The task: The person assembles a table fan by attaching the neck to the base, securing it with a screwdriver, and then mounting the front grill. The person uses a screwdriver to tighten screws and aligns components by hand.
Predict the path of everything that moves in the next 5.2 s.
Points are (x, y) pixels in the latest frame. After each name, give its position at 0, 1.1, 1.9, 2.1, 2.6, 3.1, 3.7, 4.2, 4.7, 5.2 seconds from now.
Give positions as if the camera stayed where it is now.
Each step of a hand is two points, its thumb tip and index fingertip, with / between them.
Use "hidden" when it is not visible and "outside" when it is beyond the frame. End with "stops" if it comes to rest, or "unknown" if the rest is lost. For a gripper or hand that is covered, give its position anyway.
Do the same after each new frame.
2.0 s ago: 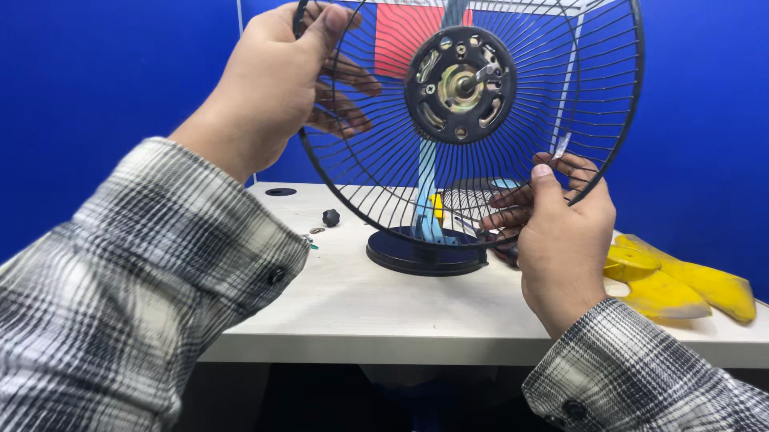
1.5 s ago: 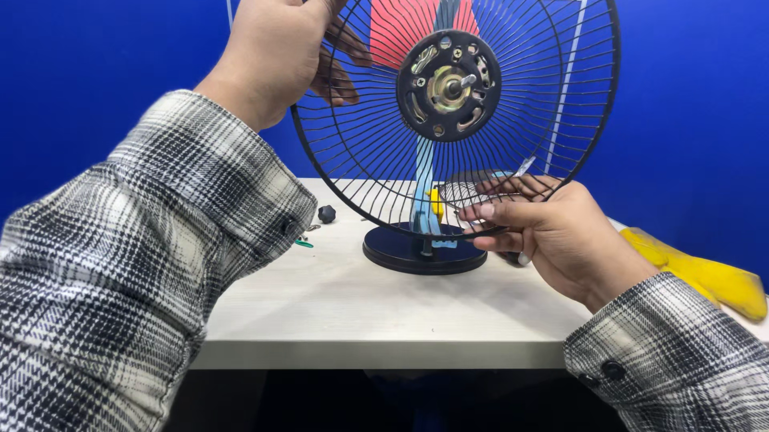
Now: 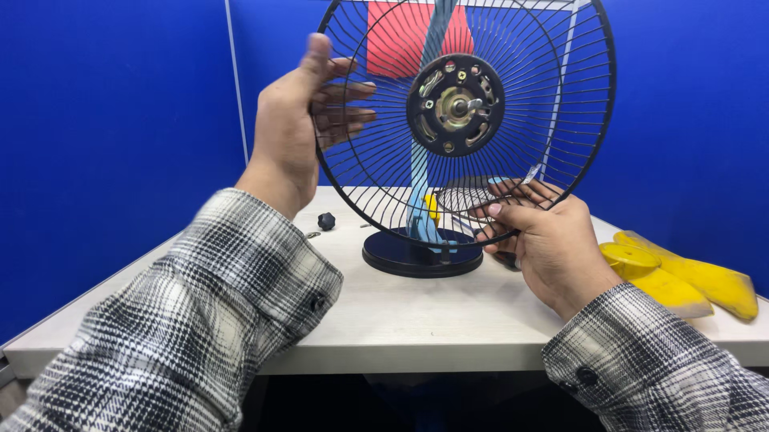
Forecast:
table fan with black rear wire grill and motor: (457, 106) (464, 113) (455, 120) (454, 120) (452, 120) (448, 120) (447, 115) (452, 114) (451, 111) (459, 114)
left hand: (309, 47)/(349, 76) (477, 254)/(474, 250) (470, 253)/(477, 244) (472, 253)/(479, 243) (458, 255)/(463, 239) (453, 248)/(458, 237) (453, 257)/(455, 246) (452, 250)/(455, 248) (451, 247)/(451, 246) (458, 247)/(451, 250)
right hand: (495, 204)/(495, 194) (508, 201)/(505, 191) (488, 212)/(476, 208) (478, 224)/(467, 223) (469, 221)/(447, 236) (468, 224)/(451, 239) (462, 216)/(452, 232) (463, 220)/(451, 226) (465, 218)/(457, 224) (470, 221)/(462, 231)

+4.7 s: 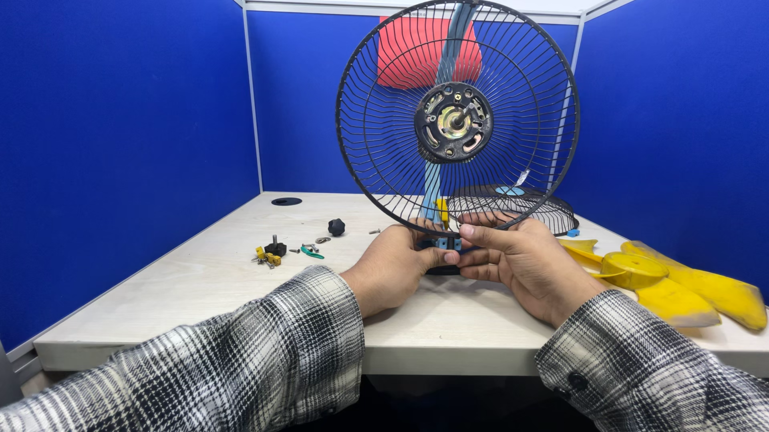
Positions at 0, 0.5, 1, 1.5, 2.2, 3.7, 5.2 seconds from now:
black front wire grill with blue center cap: (512, 210) (512, 210) (512, 210) (512, 210) (512, 210) (512, 210) (511, 182)
left hand: (451, 253)/(451, 252) (458, 253)/(451, 256) (460, 248)/(454, 256) (454, 254)/(450, 256) (454, 252)/(446, 252) (455, 217)/(470, 235) (461, 214)/(476, 227)
right hand: (465, 225)/(457, 231) (470, 228)/(462, 237) (481, 211)/(466, 235) (474, 212)/(463, 234) (473, 214)/(465, 240) (497, 225)/(497, 237) (538, 222)/(541, 192)

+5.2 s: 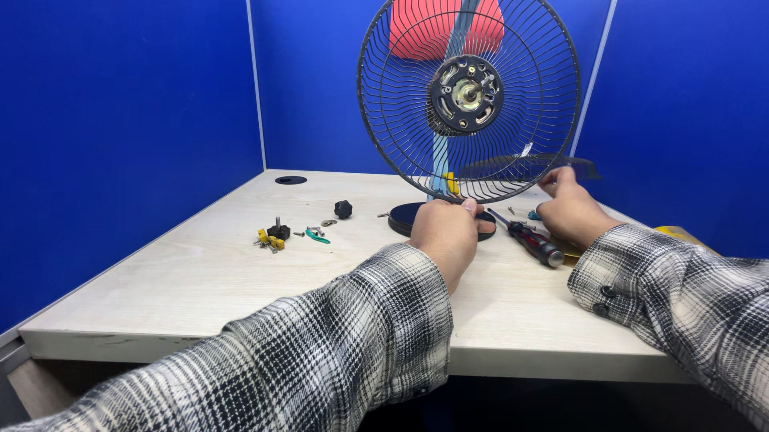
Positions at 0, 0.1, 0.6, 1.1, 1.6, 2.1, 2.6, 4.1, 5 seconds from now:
black front wire grill with blue center cap: (526, 168) (527, 173) (529, 192) stops
small blue plastic clip: (533, 215) (533, 215) (546, 200) (563, 181) (569, 192) (546, 203) (512, 219) (478, 223) (479, 228)
left hand: (469, 202)/(484, 216) (470, 201)/(485, 214) (472, 202)/(486, 216) (467, 207)/(478, 223) (469, 206)/(478, 225) (472, 207)/(481, 226) (470, 204)/(483, 217) (473, 204)/(470, 224) (477, 209)/(472, 226)
right hand: (547, 211)/(550, 179) (542, 216)/(531, 195) (545, 221)/(538, 222) (580, 177)/(564, 172) (573, 191)/(564, 186) (552, 201)/(547, 190) (521, 203)/(517, 208) (492, 218)/(490, 222) (480, 217)/(483, 237)

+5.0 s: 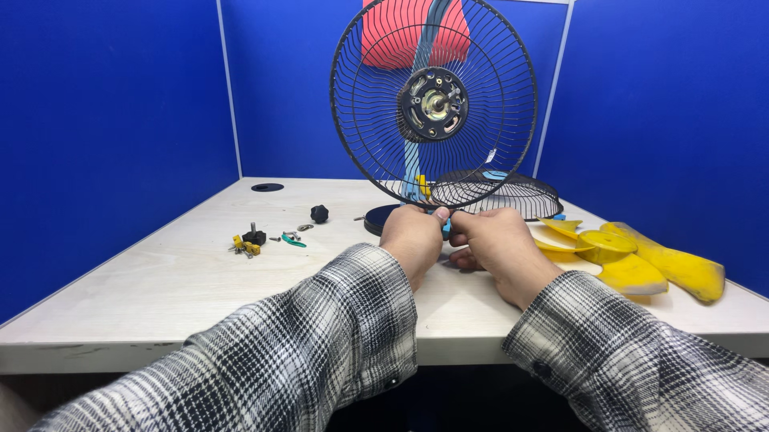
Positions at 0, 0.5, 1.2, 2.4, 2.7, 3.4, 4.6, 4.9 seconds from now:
right hand: (446, 218)/(450, 236) (451, 216)/(452, 235) (454, 223)/(451, 234) (456, 229)/(455, 233) (458, 229)/(458, 230) (519, 198)/(530, 198) (509, 214)/(497, 217) (504, 215)/(513, 227)

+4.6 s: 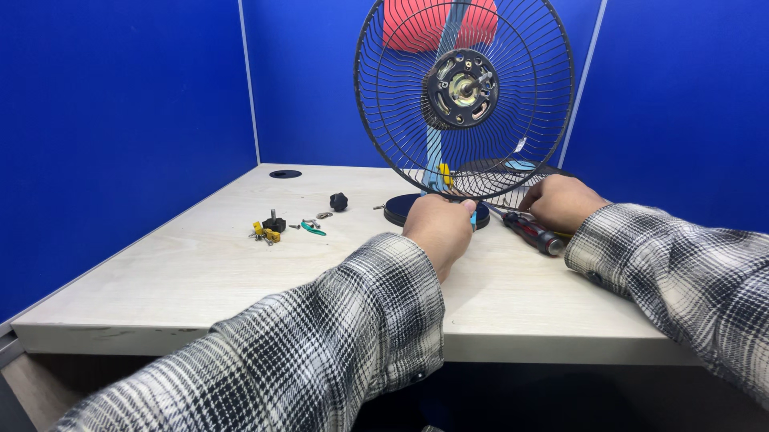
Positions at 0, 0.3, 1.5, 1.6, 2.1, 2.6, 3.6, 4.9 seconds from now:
black front wire grill with blue center cap: (517, 180) (518, 180) (524, 161) (524, 163) (515, 173) (516, 175) (524, 187) (524, 187)
small metal screw: hidden hidden hidden (505, 206) hidden hidden (479, 224) hidden
right hand: (537, 209)/(524, 212) (531, 210)/(541, 222) (517, 200)/(524, 204) (516, 196)/(521, 194) (504, 197)/(506, 197) (520, 200)/(518, 206) (489, 224)/(483, 220) (490, 213)/(477, 221)

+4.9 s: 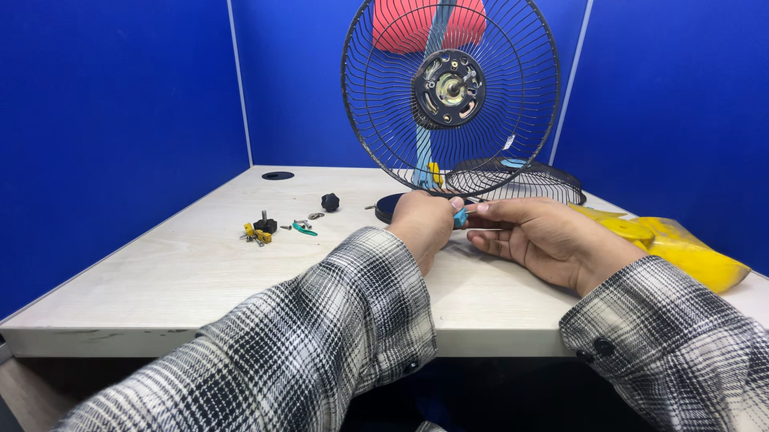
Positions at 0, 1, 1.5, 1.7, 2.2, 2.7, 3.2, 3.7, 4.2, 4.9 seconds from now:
small blue plastic clip: (460, 217) (471, 202) (458, 203) (454, 205) (450, 204) (456, 202) (457, 203) (454, 203) (457, 205) hidden
left hand: (457, 198)/(449, 213) (458, 199)/(452, 217) (448, 202)/(446, 219) (442, 205)/(444, 218) (440, 207)/(448, 210) (456, 195)/(458, 212) (453, 198)/(451, 215) stops
right hand: (482, 206)/(469, 214) (495, 203)/(479, 195) (482, 202)/(466, 198) (477, 204)/(465, 202) (470, 202)/(461, 199) (467, 200)/(461, 197) (464, 198)/(456, 198) (464, 198)/(460, 193) (466, 196)/(460, 202) (444, 203)/(455, 211)

